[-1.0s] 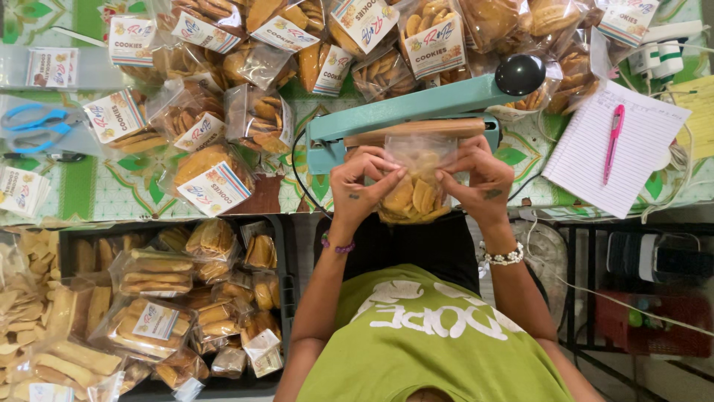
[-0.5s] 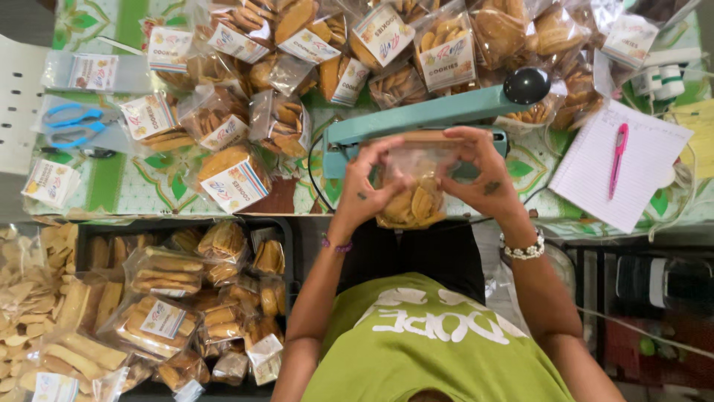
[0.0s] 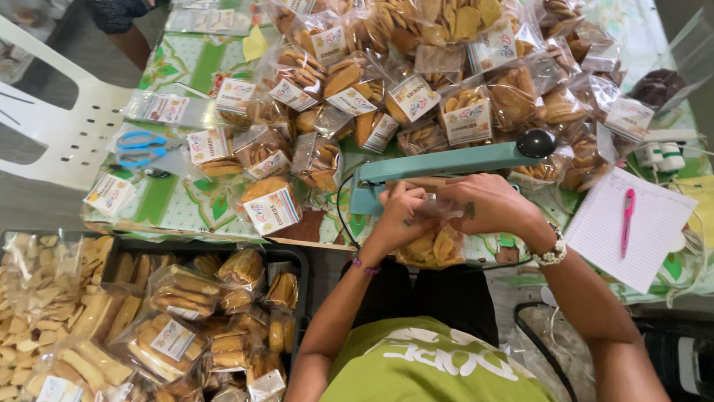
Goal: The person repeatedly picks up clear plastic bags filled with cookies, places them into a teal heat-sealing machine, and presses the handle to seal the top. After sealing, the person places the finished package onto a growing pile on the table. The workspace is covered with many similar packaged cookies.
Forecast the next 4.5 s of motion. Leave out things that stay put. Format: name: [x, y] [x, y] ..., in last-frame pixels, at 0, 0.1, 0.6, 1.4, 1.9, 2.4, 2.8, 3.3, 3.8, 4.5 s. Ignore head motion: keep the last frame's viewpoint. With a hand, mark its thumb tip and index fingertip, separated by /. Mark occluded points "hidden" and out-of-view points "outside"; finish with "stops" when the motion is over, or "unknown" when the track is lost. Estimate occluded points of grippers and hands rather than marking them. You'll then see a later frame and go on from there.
clear unlabeled bag of yellow cookies: [432, 236] [430, 236] [432, 240] [438, 234] [437, 234] [441, 236] [485, 297] [488, 251] [461, 239] [460, 236]
left hand: [441, 226]/[442, 213] [441, 226]/[442, 212] [431, 225]/[420, 190] [439, 231]/[435, 217] [428, 219]/[413, 189] [434, 227]/[423, 198] [437, 261]/[484, 254] [451, 228]/[479, 235] [420, 221]/[452, 227] [419, 225]/[451, 230]
right hand: [453, 222]/[440, 197] [454, 218]/[435, 195] [446, 227]/[445, 210] [461, 216]/[456, 210] [454, 223]/[461, 216] [460, 230]/[464, 228] [509, 255]/[503, 249] [494, 202]/[494, 184] [466, 183]/[464, 181] [459, 185]/[460, 145]

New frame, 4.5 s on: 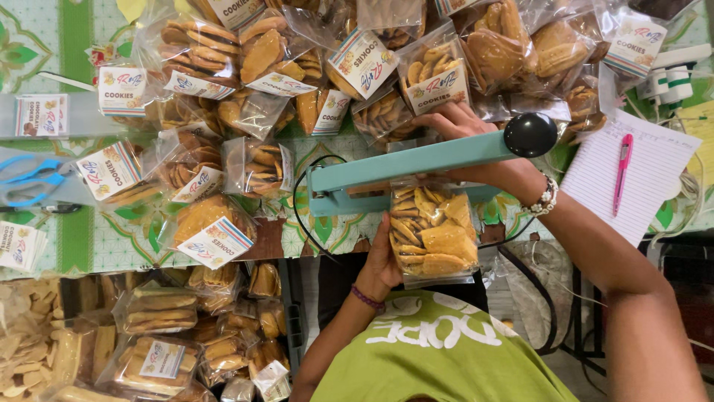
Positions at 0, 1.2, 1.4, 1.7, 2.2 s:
teal heat sealer handle with black knob: [426, 159] [411, 169] stops
right hand: [424, 172]/[419, 121] [463, 144]/[444, 132] stops

